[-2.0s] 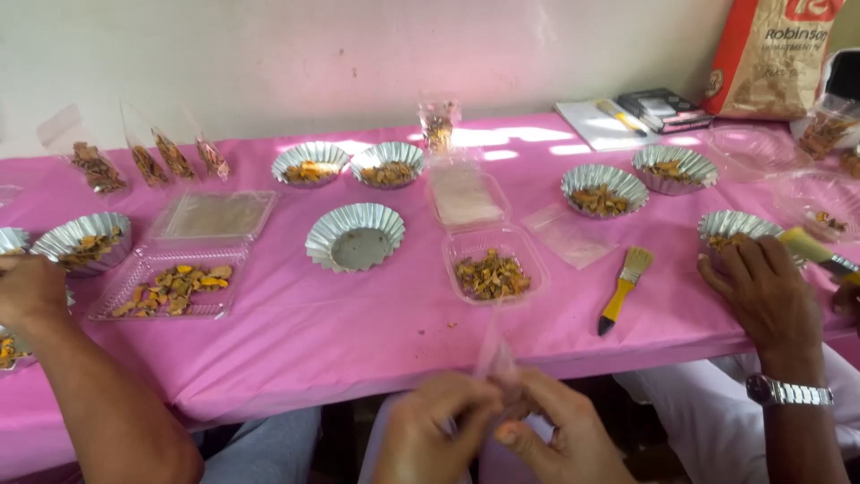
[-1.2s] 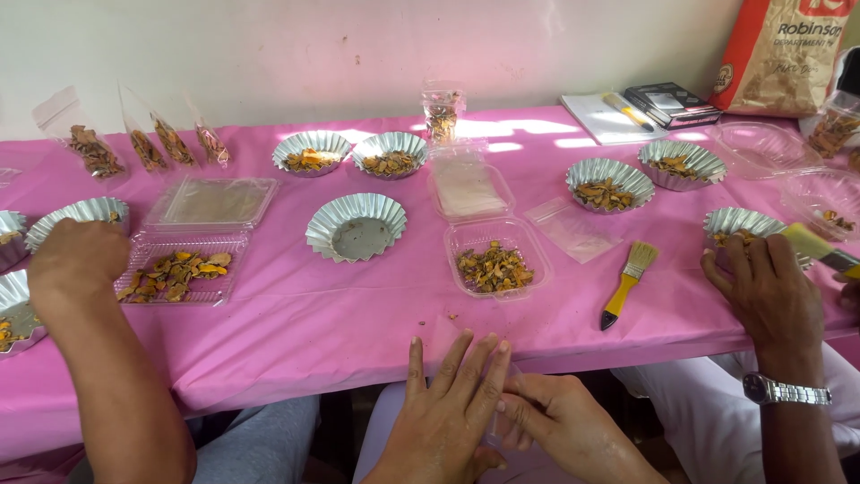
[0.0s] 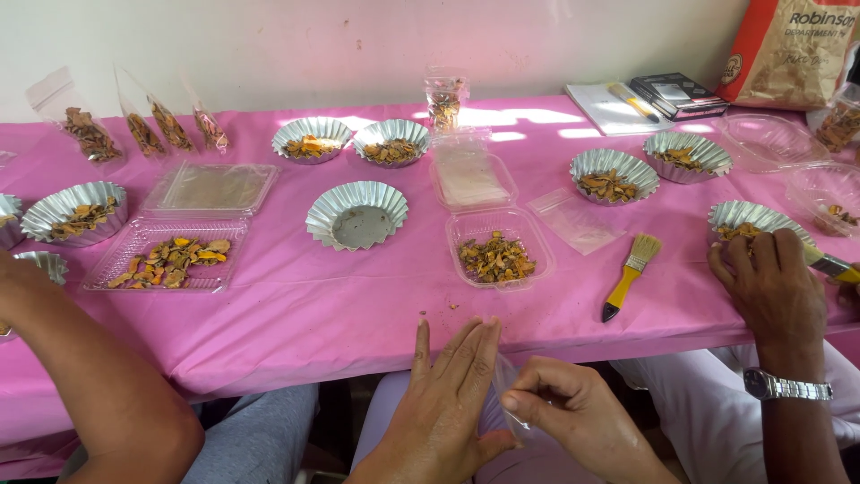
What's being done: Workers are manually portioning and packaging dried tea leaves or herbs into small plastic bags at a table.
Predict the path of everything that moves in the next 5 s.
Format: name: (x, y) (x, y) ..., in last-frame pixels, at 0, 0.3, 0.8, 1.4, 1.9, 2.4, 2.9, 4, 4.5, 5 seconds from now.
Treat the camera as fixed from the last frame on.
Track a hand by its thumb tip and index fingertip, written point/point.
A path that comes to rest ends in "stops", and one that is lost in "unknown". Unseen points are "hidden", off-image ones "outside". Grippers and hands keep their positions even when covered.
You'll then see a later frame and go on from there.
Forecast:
small clear zip bag: (508, 397) (510, 394) (509, 362) (506, 369) (503, 362) (486, 368) (482, 390) (469, 364) (527, 375) (527, 399)
left hand: (516, 445)/(496, 329) (509, 439)/(496, 330) (530, 428)/(472, 326) (482, 403)/(481, 411) (501, 398)/(471, 426) (504, 414)/(475, 446) (502, 435)/(467, 458) (469, 407)/(462, 434) (516, 475)/(501, 343) (515, 482)/(517, 337)
right hand: (505, 397)/(521, 416) (526, 397)/(516, 415) (518, 385)/(529, 403) (512, 398)/(536, 418) (507, 392)/(524, 420) (493, 413)/(500, 415) (496, 442)/(512, 457) (488, 415)/(465, 350) (531, 388)/(503, 337) (524, 406)/(497, 396)

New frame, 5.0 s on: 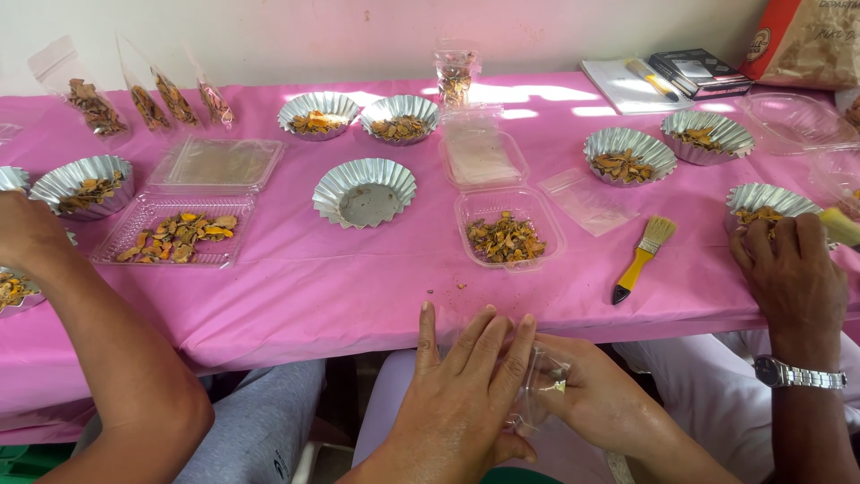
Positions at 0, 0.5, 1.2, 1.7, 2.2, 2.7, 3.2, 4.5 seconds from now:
small clear zip bag: (537, 383) (520, 379) (514, 370) (509, 376) (466, 343) (432, 277) (425, 241) (474, 216)
pinch of dried herb slices: hidden hidden hidden hidden hidden hidden (508, 227) (491, 210)
left hand: (524, 464)/(530, 321) (523, 394)/(504, 350) (522, 412)/(503, 320) (526, 392)/(504, 321) (482, 373)/(453, 295) (465, 315)/(426, 229) (467, 276)/(416, 206) (502, 255)/(461, 186)
right hand: (534, 389)/(507, 379) (518, 364)/(500, 355) (528, 415)/(509, 412) (523, 423)/(486, 380) (559, 304)/(544, 261) (516, 235)/(500, 236) (505, 244)/(494, 232) (490, 192)/(483, 176)

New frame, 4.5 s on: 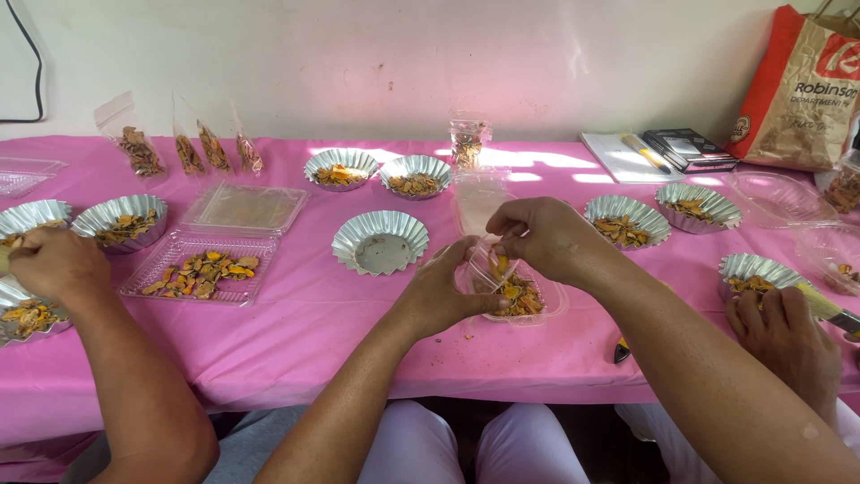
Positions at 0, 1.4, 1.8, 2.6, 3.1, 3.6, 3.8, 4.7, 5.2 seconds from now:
small clear zip bag: (485, 269) (463, 276) (478, 285) (528, 295) (537, 293) (503, 305) (467, 305) (462, 289) (464, 284)
pinch of dried herb slices: (500, 263) (468, 290) (484, 306) (519, 325) (529, 325) hidden hidden hidden hidden
left hand: (511, 306)/(474, 241) (438, 272)/(448, 224) (453, 302)/(469, 238) (522, 356)/(494, 261) (498, 325)/(497, 305) (525, 357)/(488, 265) (497, 345)/(454, 268) (473, 327)/(445, 258) (469, 326)/(438, 254)
right hand: (500, 247)/(494, 233) (505, 311)/(510, 278) (512, 327)/(523, 273) (541, 292)/(545, 295) (561, 294)/(567, 294) (518, 323)/(506, 309) (525, 300)/(520, 280) (504, 284)/(495, 265) (501, 281)/(493, 273)

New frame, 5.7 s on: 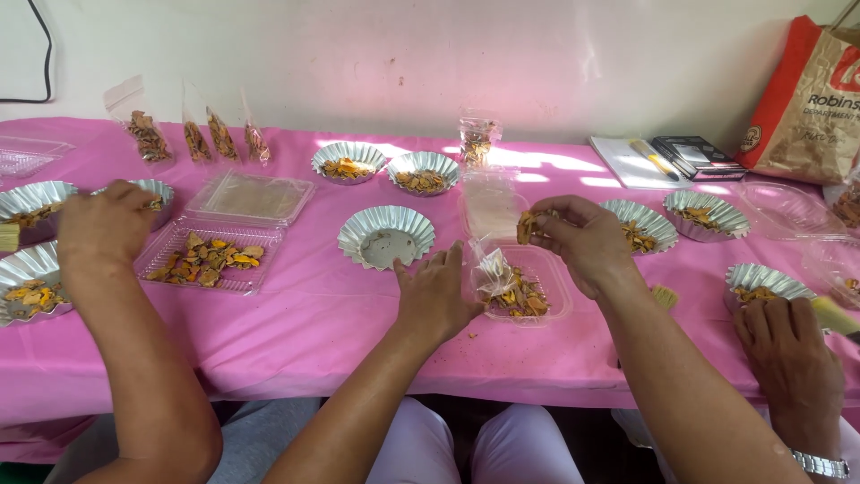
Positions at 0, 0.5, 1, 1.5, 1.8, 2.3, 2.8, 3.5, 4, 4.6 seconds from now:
small clear zip bag: (489, 273) (496, 269) (498, 266) (504, 267) (511, 267) (517, 270) (515, 269) (513, 269) (504, 249) (497, 277)
pinch of dried herb slices: (527, 227) (525, 241) (522, 241) (516, 246) (521, 251) (517, 272) (512, 274) (510, 278) (489, 250) (490, 277)
left hand: (486, 305)/(456, 245) (488, 294)/(460, 238) (476, 290)/(460, 236) (468, 273)/(467, 233) (490, 294)/(476, 232) (480, 284)/(483, 234) (501, 296)/(486, 232) (531, 295)/(499, 218) (515, 300)/(454, 205) (500, 305)/(473, 226)
right hand: (538, 222)/(537, 205) (524, 246)/(518, 224) (523, 247)/(514, 224) (532, 245)/(523, 226) (539, 245)/(531, 231) (530, 245)/(531, 231) (527, 247)/(520, 250) (516, 250)/(511, 251) (541, 227)/(534, 250) (514, 296)/(508, 291)

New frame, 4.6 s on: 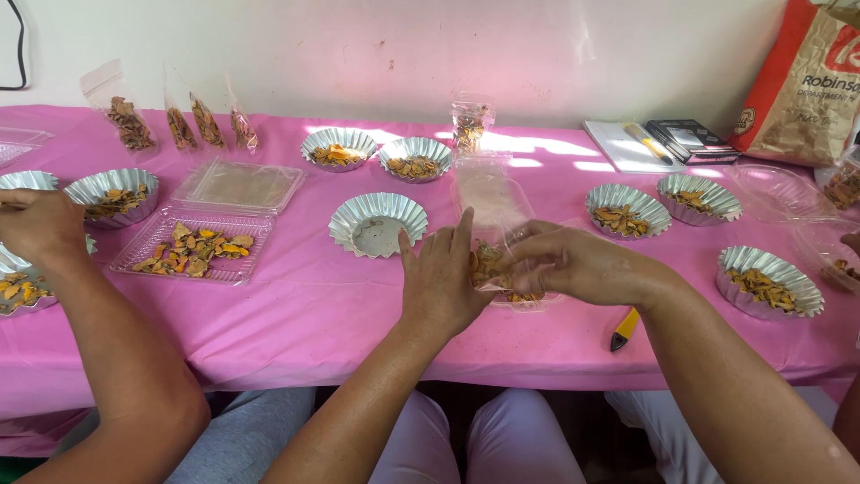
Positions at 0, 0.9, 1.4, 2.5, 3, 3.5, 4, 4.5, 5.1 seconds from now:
small clear zip bag: (492, 263) (467, 272) (503, 267) (444, 238) (455, 246) (477, 249) (501, 254) (503, 251) (494, 251)
pinch of dried herb slices: hidden hidden hidden hidden (510, 256) (517, 223) (513, 232) (523, 232) (512, 230)
left hand: (495, 292)/(467, 211) (484, 312)/(448, 229) (519, 312)/(491, 220) (476, 269)/(424, 198) (478, 278)/(442, 206) (480, 270)/(456, 207) (498, 277)/(478, 214) (511, 279)/(484, 211) (512, 276)/(475, 213)
right hand: (509, 281)/(503, 277) (480, 322)/(483, 286) (510, 311)/(498, 280) (504, 286)/(483, 270) (521, 258)/(509, 247) (533, 230)/(518, 221) (525, 241)/(515, 226) (525, 220)/(528, 202) (523, 216)/(513, 200)

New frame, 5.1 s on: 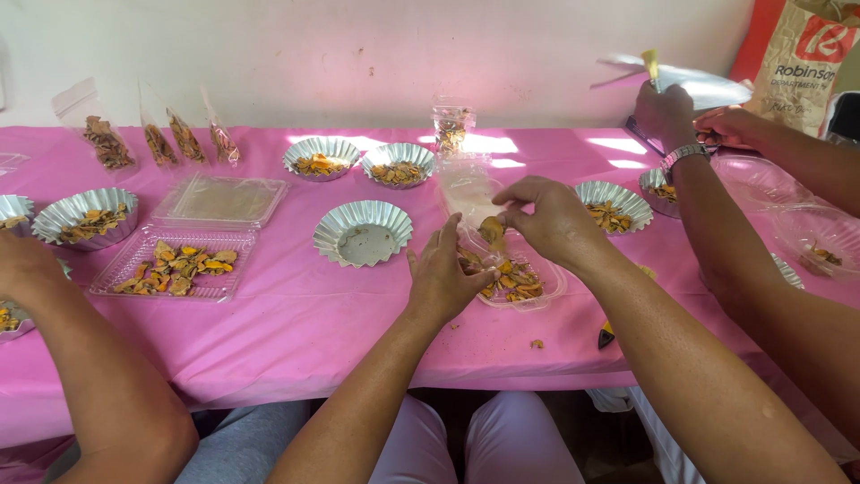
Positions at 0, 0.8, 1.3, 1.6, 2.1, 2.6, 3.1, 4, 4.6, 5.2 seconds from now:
small clear zip bag: (477, 253) (476, 252) (483, 259) (435, 237) (444, 243) (447, 252) (465, 259) (454, 253) (475, 255) (472, 252)
pinch of dried herb slices: hidden hidden hidden hidden hidden hidden hidden (503, 240) (510, 208) (486, 234)
left hand: (497, 277)/(457, 216) (500, 276)/(460, 212) (498, 280)/(467, 212) (465, 253)/(415, 204) (468, 266)/(423, 208) (472, 274)/(429, 213) (489, 283)/(448, 218) (481, 272)/(434, 217) (489, 280)/(456, 216) (485, 274)/(451, 214)
right hand: (503, 217)/(493, 202) (502, 233)/(487, 225) (497, 239)/(478, 238) (539, 325)/(531, 323) (534, 347)/(535, 347) (533, 330)/(532, 328) (488, 219)/(482, 213) (505, 252)/(500, 236) (508, 214)/(504, 191) (497, 229)/(481, 229)

